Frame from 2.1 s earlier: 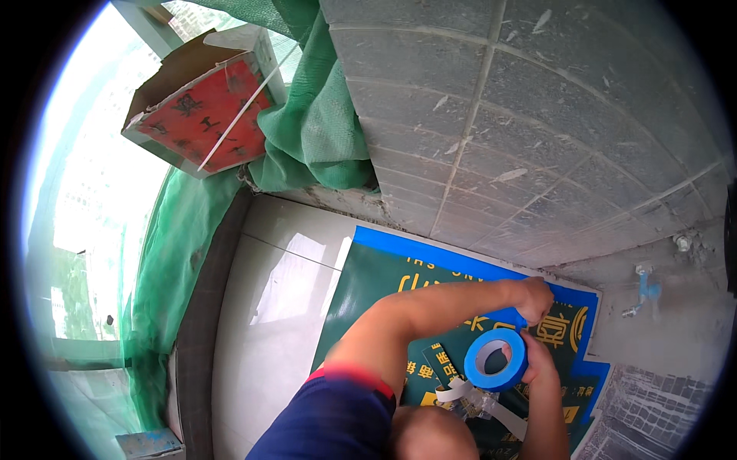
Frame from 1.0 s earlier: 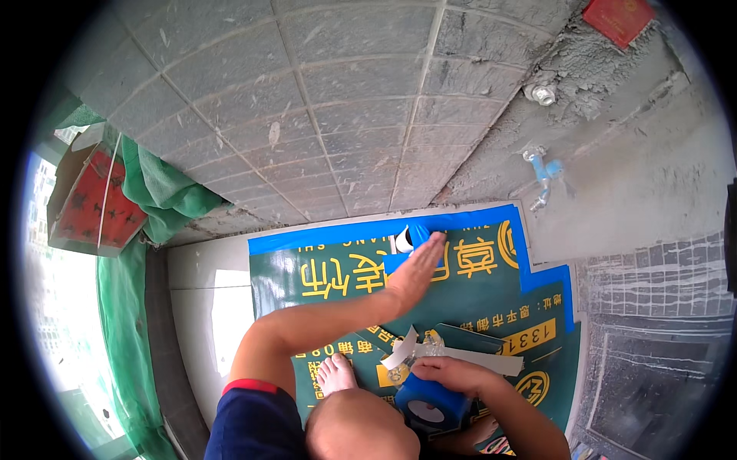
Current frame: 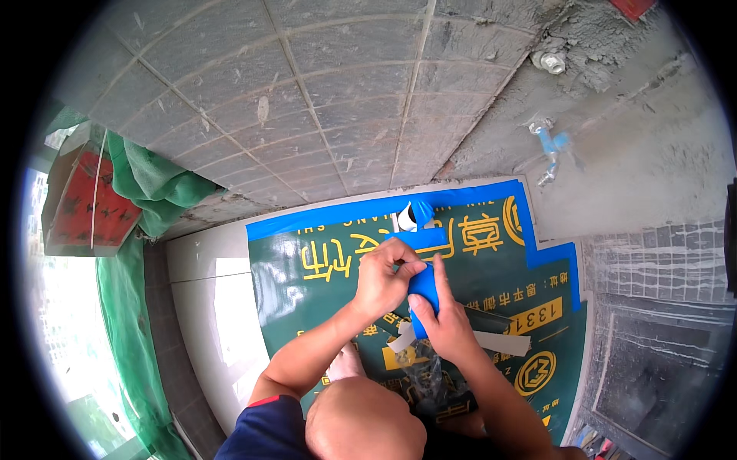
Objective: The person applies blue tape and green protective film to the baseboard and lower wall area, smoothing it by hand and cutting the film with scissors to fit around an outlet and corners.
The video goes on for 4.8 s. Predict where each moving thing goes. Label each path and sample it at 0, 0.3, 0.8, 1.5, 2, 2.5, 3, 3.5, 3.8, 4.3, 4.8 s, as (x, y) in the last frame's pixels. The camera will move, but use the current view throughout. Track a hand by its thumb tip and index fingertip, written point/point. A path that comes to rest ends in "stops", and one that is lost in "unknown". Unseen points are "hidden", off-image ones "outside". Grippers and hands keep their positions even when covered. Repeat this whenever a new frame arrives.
blue tape roll: (424, 299) (421, 272) (413, 265) (414, 266) (418, 278) (412, 275) (366, 343) (549, 364) (547, 458) outside (511, 451)
left hand: (419, 262)/(413, 262) (411, 203)/(404, 207) (411, 196)/(405, 206) (417, 196)/(415, 189) (421, 229)/(429, 195) (414, 229)/(426, 197) (406, 233)/(422, 201) (400, 224)/(405, 196) (399, 222)/(407, 197) (380, 194)/(395, 175) (428, 356)/(437, 337)
right hand: (416, 296)/(446, 258) (423, 236)/(428, 242) (415, 224)/(418, 239) (423, 229)/(424, 241) (423, 236)/(422, 237) (418, 234)/(414, 236) (366, 298)/(358, 300) (554, 344)/(538, 338) (557, 444)/(560, 438) outside (490, 450)/(517, 448)

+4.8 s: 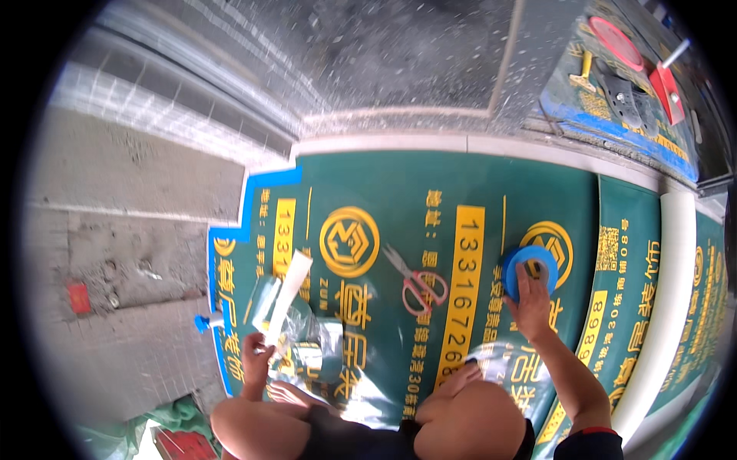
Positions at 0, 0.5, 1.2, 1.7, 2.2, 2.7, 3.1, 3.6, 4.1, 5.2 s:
blue tape roll: (530, 271) (530, 272) (532, 287) (507, 257) (493, 268) (480, 271) (487, 266) (498, 258) (528, 196) (495, 180)
left hand: (273, 348)/(262, 336) (432, 253)/(413, 226) (452, 174)/(411, 151) (455, 220)/(450, 173) (547, 208)/(518, 168) (550, 223)/(531, 183) (588, 214)/(589, 177) (441, 207)/(449, 188) (489, 179)/(483, 174) (476, 188)/(469, 188)
right hand: (509, 301)/(522, 263) (510, 299)/(520, 264) (513, 314)/(531, 275) (506, 291)/(488, 257) (487, 302)/(476, 276) (477, 315)/(470, 295) (466, 302)/(463, 284) (512, 291)/(502, 276) (551, 232)/(538, 206) (495, 214)/(502, 187)

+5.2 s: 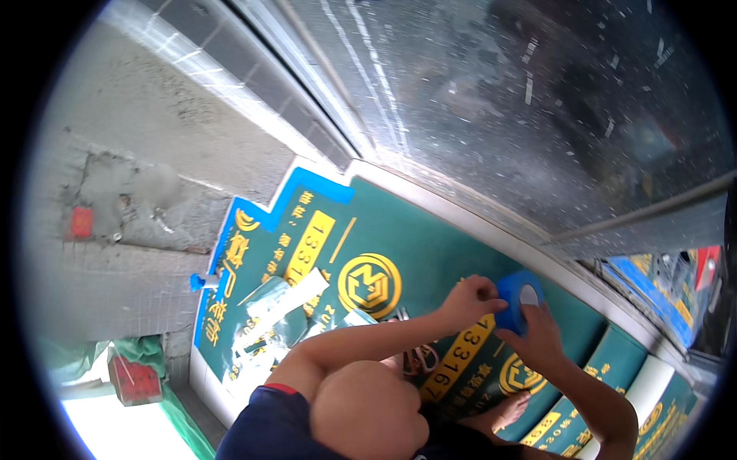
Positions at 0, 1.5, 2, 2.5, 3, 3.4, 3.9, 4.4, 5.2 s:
blue tape roll: (519, 302) (561, 296) (559, 295) (556, 293) (558, 293) (557, 295) (558, 293) (554, 291) (572, 304)
left hand: (500, 302)/(494, 296) (359, 178)/(353, 184) (357, 178)/(346, 185) (344, 191)/(337, 185) (392, 202)/(362, 177) (395, 201)/(364, 175) (460, 249)/(424, 205) (497, 304)/(490, 248) (512, 309)/(501, 256)
right hand: (503, 332)/(521, 311) (543, 280)/(569, 281) (542, 279)/(569, 270) (540, 280)/(566, 273) (541, 280)/(567, 267) (540, 283)/(565, 272) (536, 276)/(560, 264) (532, 277)/(552, 269) (559, 309)/(556, 295)

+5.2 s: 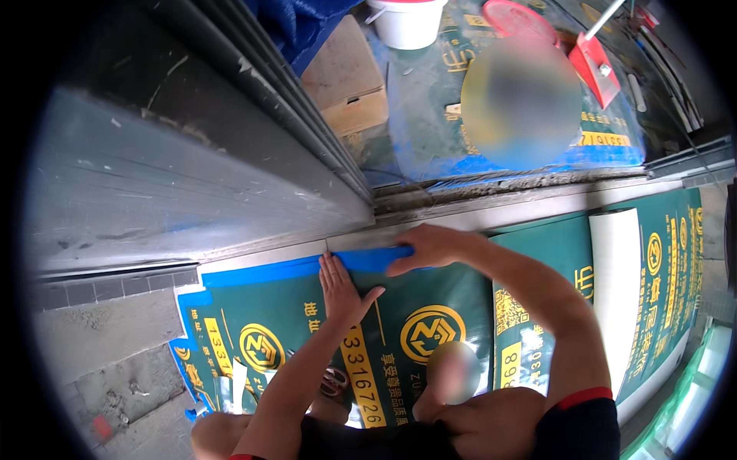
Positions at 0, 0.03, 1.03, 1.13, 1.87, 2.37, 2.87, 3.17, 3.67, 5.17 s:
blue tape roll: (415, 255) (420, 253) (513, 226) (508, 224) (510, 226) (527, 222) stops
roll of green protective film with white backing: (618, 293) (618, 293) (618, 293) (618, 293) (618, 293) (616, 304) (573, 333) (561, 342) (573, 359) (511, 452)
left hand: (381, 290)/(333, 256) (380, 290)/(333, 256) (429, 270)/(378, 243) (441, 266)/(390, 239) (481, 274)/(458, 229) (453, 307)/(470, 276) (555, 254)/(542, 258) (570, 253)/(549, 218) (586, 230)/(575, 202) (595, 428)/(601, 412)
right hand: (391, 278)/(400, 255) (400, 274)/(411, 252) (499, 234)/(524, 220) (498, 231)/(522, 217) (505, 214)/(524, 194) (632, 259)/(636, 252) (581, 379)/(594, 377) (552, 439)/(552, 451) (555, 454)/outside (423, 422)/(423, 407)

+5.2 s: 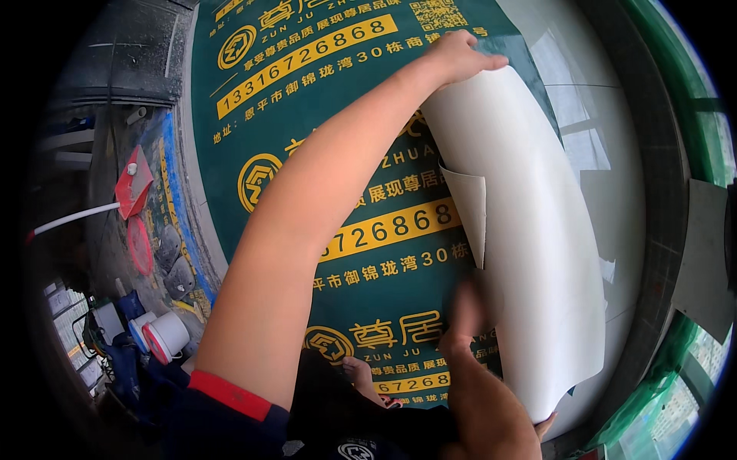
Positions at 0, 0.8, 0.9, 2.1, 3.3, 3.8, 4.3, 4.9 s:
roll of green protective film with white backing: (527, 230) (512, 132) (510, 124) hidden hidden (372, 394) stops
left hand: (492, 61)/(467, 47) (342, 118)/(297, 115) (327, 118)/(285, 118) (321, 238)/(297, 255) (241, 177)/(222, 197) (233, 189)/(218, 207) (286, 286)/(278, 302) (280, 288)/(276, 308)
right hand: (460, 329)/(445, 323) (473, 270)/(462, 274) (479, 269)/(469, 274) (261, 274)/(247, 276) (221, 124)/(203, 121) (215, 99)/(196, 98) (260, 262)/(249, 274) (231, 132)/(210, 153)

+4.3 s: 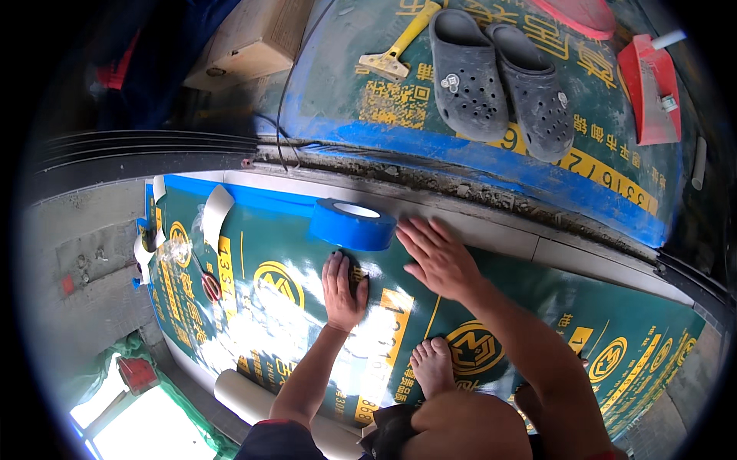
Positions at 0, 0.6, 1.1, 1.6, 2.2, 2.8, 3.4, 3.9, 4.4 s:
blue tape roll: (352, 224) (352, 224) (352, 224) (539, 261) (646, 308) (642, 300) (632, 286) stops
left hand: (365, 283)/(348, 261) (365, 273)/(342, 250) (365, 233)/(314, 196) (371, 234)/(316, 192) (342, 231)/(302, 193) (341, 234)/(301, 194) (334, 232)/(300, 193) (476, 268)/(423, 226) (572, 317)/(572, 273)
right hand: (408, 273)/(404, 234) (566, 299)/(577, 257) (399, 269)/(386, 205) (547, 279)/(521, 246) (642, 317)/(640, 302) (641, 313)/(633, 290) (640, 295)/(625, 278) (634, 295)/(625, 276) (642, 298)/(631, 278)

